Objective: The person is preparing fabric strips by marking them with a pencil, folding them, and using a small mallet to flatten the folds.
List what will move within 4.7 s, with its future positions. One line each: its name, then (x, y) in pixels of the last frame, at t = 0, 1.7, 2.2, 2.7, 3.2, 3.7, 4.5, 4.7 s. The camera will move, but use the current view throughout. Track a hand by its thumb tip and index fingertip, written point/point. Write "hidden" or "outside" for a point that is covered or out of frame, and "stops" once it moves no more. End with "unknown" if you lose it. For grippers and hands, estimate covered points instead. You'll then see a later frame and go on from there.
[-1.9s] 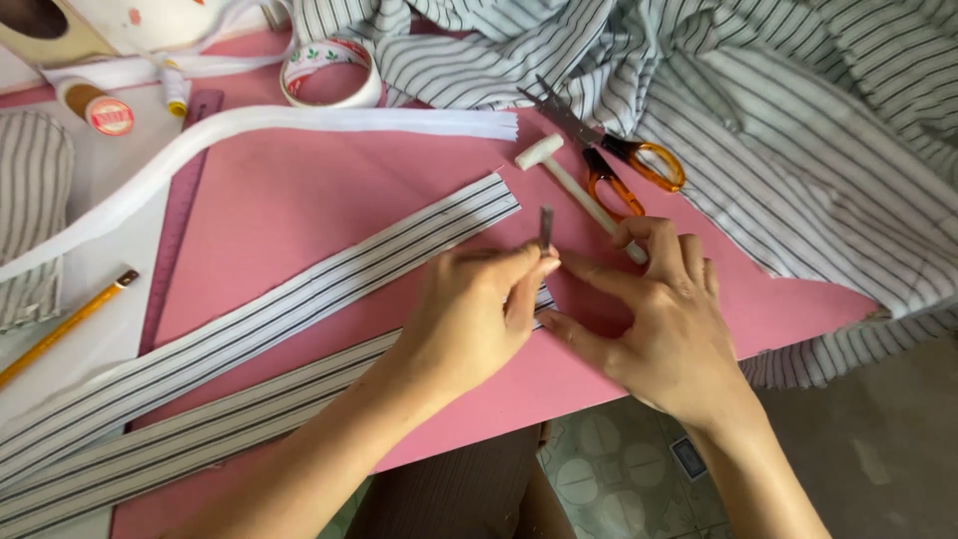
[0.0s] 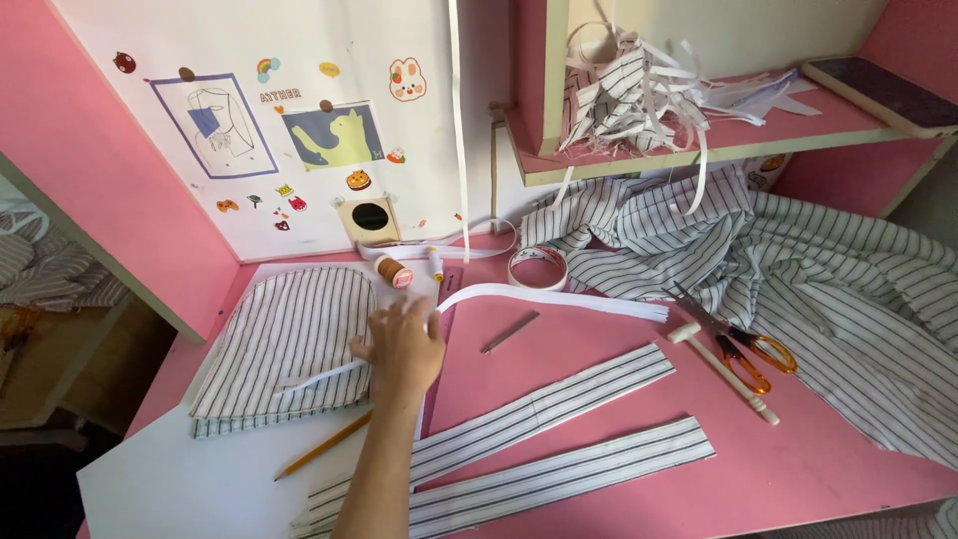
long white zipper: (445, 304) (508, 347) stops
striped fabric strip: (524, 485) (524, 485) (524, 485) (524, 485) (592, 471) (560, 457) stops
left hand: (434, 319)/(432, 309) (540, 175)/(542, 167) (653, 235)/(653, 241) (715, 412)/(688, 383) (684, 419)/(676, 415) (691, 412)/(681, 429) stops

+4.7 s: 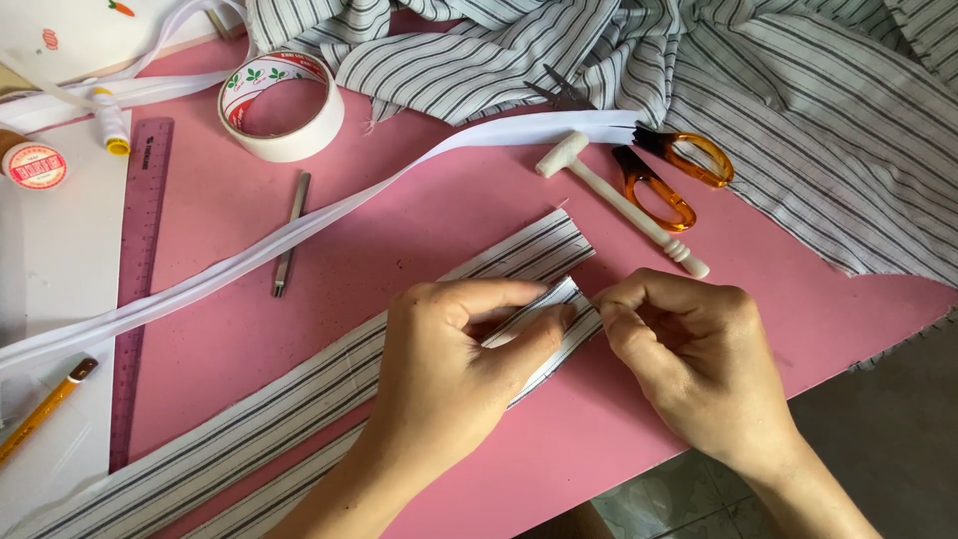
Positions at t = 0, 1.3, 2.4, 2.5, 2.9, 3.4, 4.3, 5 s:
striped fabric strip: (322, 470) (342, 467) (341, 477) (312, 495) outside outside outside outside
thin sewing pin: hidden hidden hidden (603, 278) (604, 276) (600, 284) (593, 299) (582, 281)
left hand: (562, 314)/(549, 352) (556, 297)/(559, 277) (555, 295)/(563, 277) (538, 282)/(542, 265) (546, 297)/(560, 281) (555, 297)/(560, 291) (561, 303)/(564, 289) (523, 285)/(528, 246)
right hand: (607, 311)/(603, 346) (597, 301)/(587, 327) (610, 293)/(593, 316) (625, 286)/(602, 315) (642, 269)/(619, 299) (639, 281)/(622, 311) (612, 304)/(601, 336) (602, 294)/(577, 315)

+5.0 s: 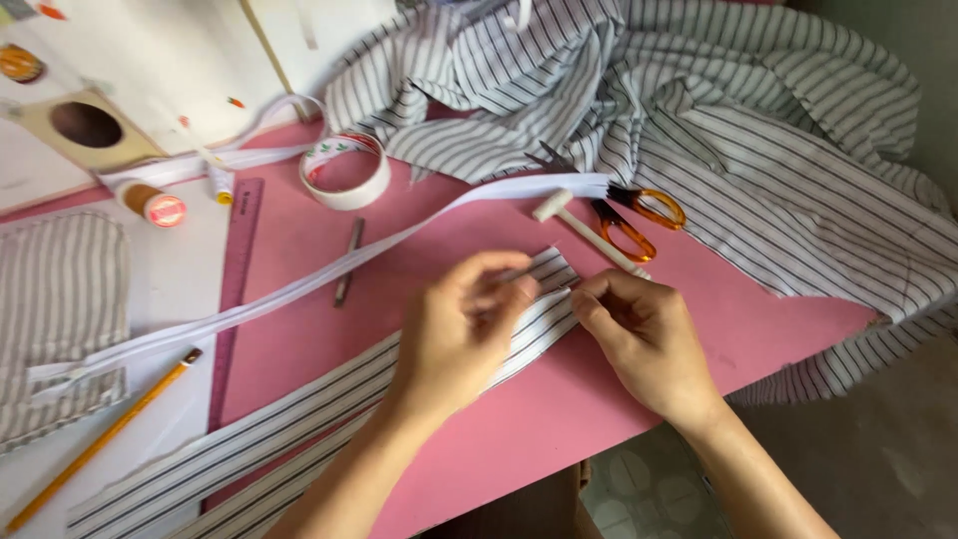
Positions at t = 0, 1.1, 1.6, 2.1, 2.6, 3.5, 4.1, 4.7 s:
metal prong punch: (349, 262) (533, 267) (541, 274) (544, 275) (542, 274) (542, 273) (543, 275) (416, 232)
striped fabric strip: (338, 445) (336, 464) (350, 452) (358, 450) (361, 448) (366, 441) (365, 442) (384, 445)
left hand: (519, 286)/(523, 261) (520, 245)/(527, 244) (533, 260)/(531, 257) (539, 258)/(536, 260) (537, 257)/(536, 258) (540, 259)/(538, 256) (541, 258)/(537, 257) (410, 218)/(408, 220)
right hand: (579, 299)/(562, 316) (589, 308)/(555, 290) (574, 322)/(553, 289) (575, 321)/(554, 291) (575, 322)/(554, 292) (573, 319)/(554, 292) (575, 323)/(554, 293) (574, 332)/(557, 298)

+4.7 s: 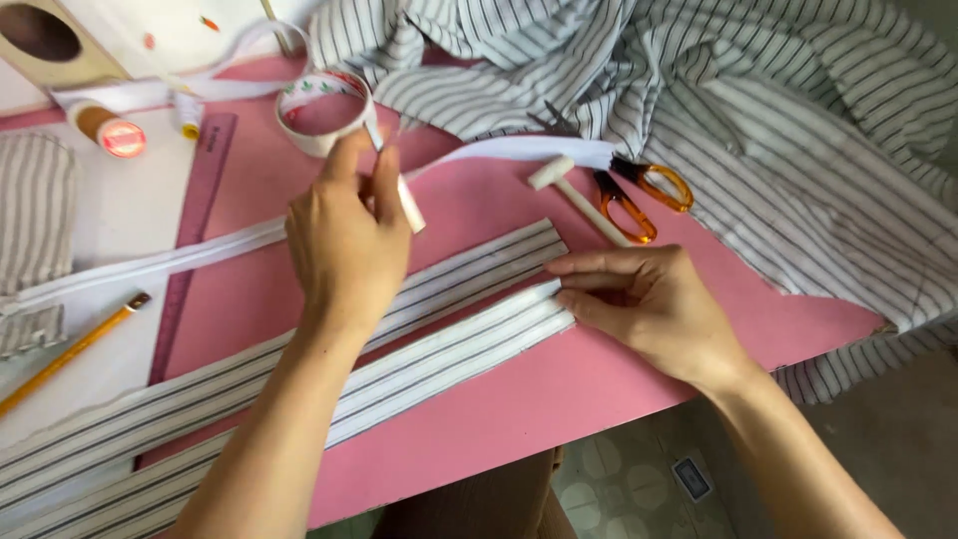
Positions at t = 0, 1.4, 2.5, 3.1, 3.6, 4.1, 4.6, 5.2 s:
metal prong punch: (397, 180) (365, 187) stops
striped fabric strip: (341, 412) (311, 398) (327, 384) (341, 381) (334, 386) stops
left hand: (391, 163)/(389, 165) (534, 262)/(538, 263) (536, 263)/(541, 275) (528, 278)/(544, 268) (533, 268)/(544, 258) (524, 253)/(537, 238) (540, 257)/(547, 248) (540, 259)/(547, 253)
right hand: (563, 308)/(548, 269) (569, 268)/(556, 271) (565, 279)/(558, 282) (560, 279)/(560, 293) (562, 273)/(555, 291) (582, 272)/(579, 291) (589, 273)/(579, 288) (593, 271)/(582, 290)

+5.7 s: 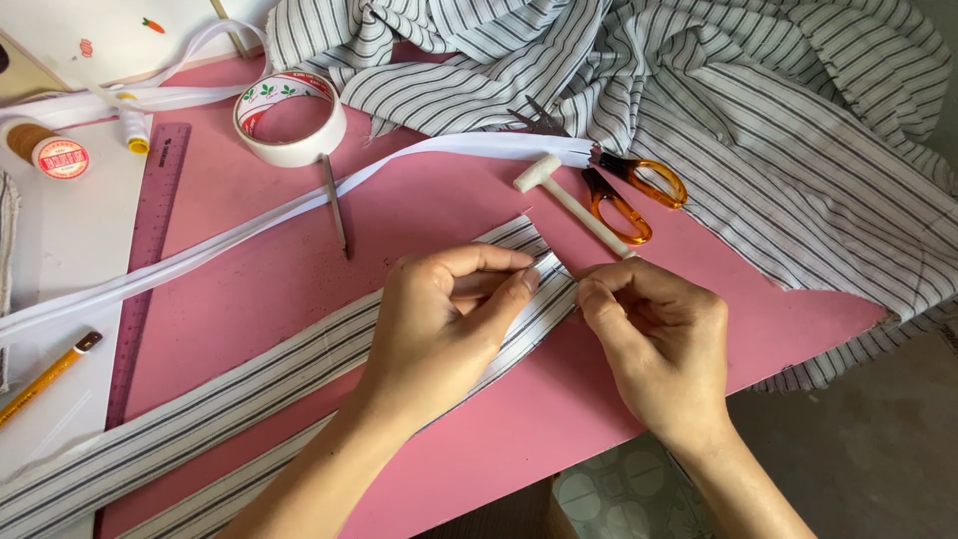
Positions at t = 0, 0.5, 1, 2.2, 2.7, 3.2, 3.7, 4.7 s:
thin sewing pin: (570, 281) hidden hidden (617, 307) (621, 309) (625, 311) (621, 307) (617, 307)
left hand: (533, 281)/(541, 269) (536, 287)/(541, 283) (538, 285)/(545, 285) (548, 292)/(560, 288) stops
right hand: (590, 286)/(580, 308) (587, 284)/(576, 295) (583, 283)/(573, 295) (601, 295)/(588, 305) (608, 304)/(593, 318) (609, 305)/(598, 316) (607, 302)/(591, 313) (602, 302)/(588, 315)

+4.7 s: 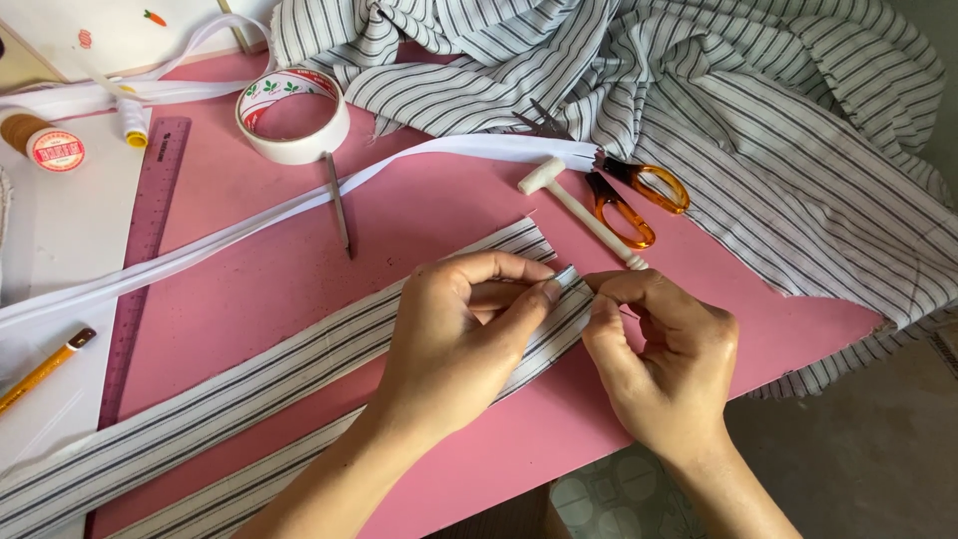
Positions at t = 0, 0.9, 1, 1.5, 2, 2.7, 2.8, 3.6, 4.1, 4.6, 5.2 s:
striped fabric strip: (313, 449) (314, 446) (315, 447) (315, 446) (314, 447) (315, 447) (315, 447) (293, 456) (277, 465) (205, 477) (220, 470)
left hand: (551, 289)/(562, 292) (552, 291)/(562, 289) (550, 293)/(563, 289) (550, 292)/(561, 289) (551, 292)/(562, 289) (552, 292)/(563, 289) (551, 293)/(562, 290) (527, 269)/(532, 263) (530, 268)/(535, 262) (558, 309)/(562, 297) (566, 367)/(583, 317)
right hand: (608, 306)/(595, 319) (610, 301)/(594, 300) (610, 300)/(593, 297) (611, 301)/(594, 303) (612, 306)/(593, 306) (608, 305)/(591, 301) (610, 303)/(591, 302) (582, 284)/(573, 273) (567, 252)/(549, 251) (584, 305)/(586, 303) (587, 302)/(573, 276)

